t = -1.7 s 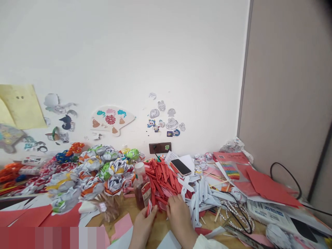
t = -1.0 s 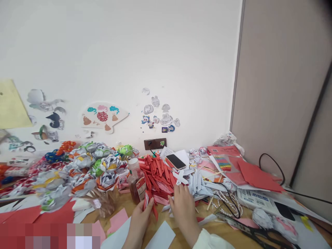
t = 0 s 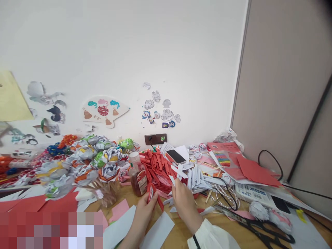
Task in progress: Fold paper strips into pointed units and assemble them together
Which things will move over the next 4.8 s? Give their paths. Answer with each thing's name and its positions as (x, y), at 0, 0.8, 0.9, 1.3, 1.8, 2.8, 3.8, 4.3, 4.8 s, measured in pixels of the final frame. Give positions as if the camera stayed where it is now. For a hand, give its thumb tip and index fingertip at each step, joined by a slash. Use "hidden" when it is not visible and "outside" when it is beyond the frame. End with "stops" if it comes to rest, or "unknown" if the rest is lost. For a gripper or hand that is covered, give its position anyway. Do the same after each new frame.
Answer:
white folded paper strip: (173, 181) (163, 195) (163, 197) (162, 199) (161, 198) hidden hidden hidden hidden
left hand: (160, 191)/(159, 199) (163, 192)/(160, 202) (164, 193)/(161, 202) (165, 194)/(163, 202) (164, 194)/(160, 204) (153, 186)/(149, 200) (154, 190)/(154, 196) (156, 190)/(156, 194) (159, 191)/(158, 199)
right hand: (176, 185)/(173, 187) (165, 191)/(161, 196) (166, 192)/(161, 197) (167, 195)/(162, 201) (161, 195)/(162, 195) (172, 185)/(167, 188) (156, 196)/(153, 197) (161, 190)/(156, 191) (161, 191)/(157, 192)

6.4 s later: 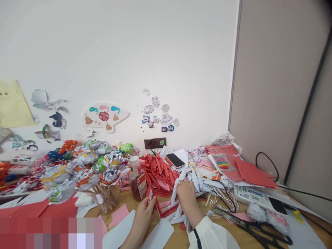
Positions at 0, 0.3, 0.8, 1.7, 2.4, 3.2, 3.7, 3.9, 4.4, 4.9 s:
white folded paper strip: hidden (175, 172) (176, 178) (163, 204) (163, 205) (158, 200) hidden hidden hidden hidden
left hand: (157, 195)/(156, 204) (158, 195)/(156, 204) (157, 196)/(158, 202) (162, 197)/(160, 207) (164, 199)/(159, 208) (155, 193)/(154, 204) stops
right hand: (181, 187)/(177, 190) (179, 180)/(176, 181) (176, 178)/(175, 171) (163, 195)/(161, 198) (161, 194)/(163, 198) (159, 195)/(158, 188) (158, 203)/(151, 198) (156, 208)/(150, 202) (156, 209)/(152, 199) (157, 207)/(153, 197)

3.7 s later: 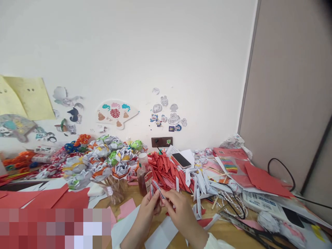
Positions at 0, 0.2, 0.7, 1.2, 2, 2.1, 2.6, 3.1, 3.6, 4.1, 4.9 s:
bundle of red and white folded paper units: (157, 191) (156, 190) (157, 192) (156, 192) (168, 205) (166, 202) (167, 204) (169, 205) (172, 202) (169, 203) (166, 204)
left hand: (159, 190)/(159, 201) (160, 191)/(160, 200) (160, 192)/(160, 198) (160, 191)/(160, 199) (172, 202)/(167, 211) (170, 197)/(167, 208) (171, 199)/(166, 209) (176, 210)/(175, 214) (173, 209)/(173, 211) (174, 204)/(173, 205) (168, 197)/(172, 199)
right hand: (165, 200)/(159, 194) (164, 204)/(158, 198) (163, 206)/(160, 195) (164, 203)/(160, 194) (171, 193)/(167, 184) (167, 212)/(168, 181) (169, 233)/(165, 187) (171, 192)/(173, 205) (175, 188)/(178, 200) (174, 191)/(177, 196) (171, 198)/(169, 195)

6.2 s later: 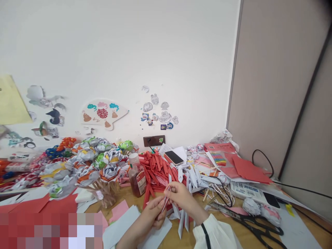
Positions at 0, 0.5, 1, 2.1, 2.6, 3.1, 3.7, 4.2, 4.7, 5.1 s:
bundle of red and white folded paper units: (165, 199) (163, 200) (150, 194) (149, 192) (143, 190) (147, 192) (151, 194) (149, 192) (144, 191) (146, 192)
white folded paper strip: hidden hidden hidden hidden hidden hidden hidden (175, 181) (160, 185) (156, 192)
left hand: (166, 199)/(169, 206) (170, 204)/(171, 205) (158, 193)/(154, 199) (157, 190)/(155, 198) (151, 188)/(152, 187) (157, 188)/(155, 197) (157, 192)/(157, 195) (156, 192)/(156, 191) (154, 189)/(152, 189) (156, 191)/(155, 189)
right hand: (163, 190)/(165, 193) (161, 198)/(161, 198) (169, 199)/(169, 203) (162, 198)/(161, 198) (172, 195)/(175, 192) (173, 191)/(171, 192) (161, 200)/(158, 202) (176, 191)/(173, 190) (167, 189)/(163, 188) (161, 198)/(156, 192)

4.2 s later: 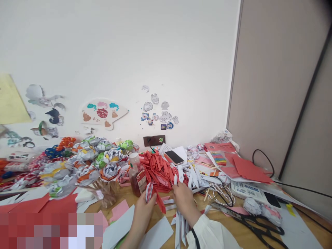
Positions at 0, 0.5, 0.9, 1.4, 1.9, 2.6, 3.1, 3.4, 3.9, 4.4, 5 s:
white folded paper strip: (175, 181) (161, 185) (156, 192) (158, 190) (162, 190) (158, 194) (157, 193) (156, 196) (158, 196) stops
left hand: (156, 192)/(156, 191) (154, 189)/(153, 189) (157, 191)/(155, 189) (158, 190)/(156, 192) (160, 192)/(157, 188) (160, 191)/(159, 193) (160, 191)/(158, 193) (157, 190)/(157, 196) (158, 189)/(160, 197) stops
right hand: (176, 191)/(173, 190) (167, 189)/(163, 188) (162, 198)/(157, 192) (161, 195)/(157, 194) (162, 194)/(157, 201) (159, 197)/(154, 188) (159, 201)/(158, 187) (163, 197)/(158, 191) (185, 183)/(182, 182) (181, 182)/(178, 181) (175, 182)/(171, 182)

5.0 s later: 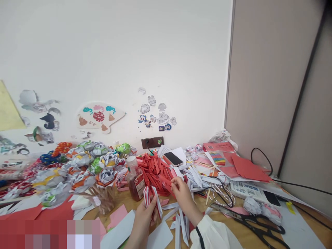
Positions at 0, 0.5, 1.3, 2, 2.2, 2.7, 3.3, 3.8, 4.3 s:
bundle of red and white folded paper units: (148, 197) (140, 197) (146, 198) (143, 196) (144, 196) (149, 198) (150, 198) (162, 205) (165, 204)
red folded paper strip: (170, 183) (152, 197) (153, 205) (153, 202) (153, 202) hidden hidden hidden hidden
white folded paper strip: (171, 206) hidden hidden (170, 207) (167, 215) (160, 199) (156, 202) hidden hidden
left hand: (158, 194)/(161, 203) (150, 193)/(150, 203) (156, 194)/(154, 204) (152, 191)/(156, 200) (153, 191)/(156, 201) (158, 193)/(157, 205) (159, 195)/(158, 205) (171, 205)/(170, 211) unknown
right hand: (174, 185)/(170, 185) (160, 203)/(155, 203) (159, 204)/(155, 209) (176, 206)/(170, 210) (175, 204)/(173, 211) (163, 200)/(159, 198) (162, 202)/(157, 205) (168, 194)/(168, 201) (167, 191)/(170, 199)

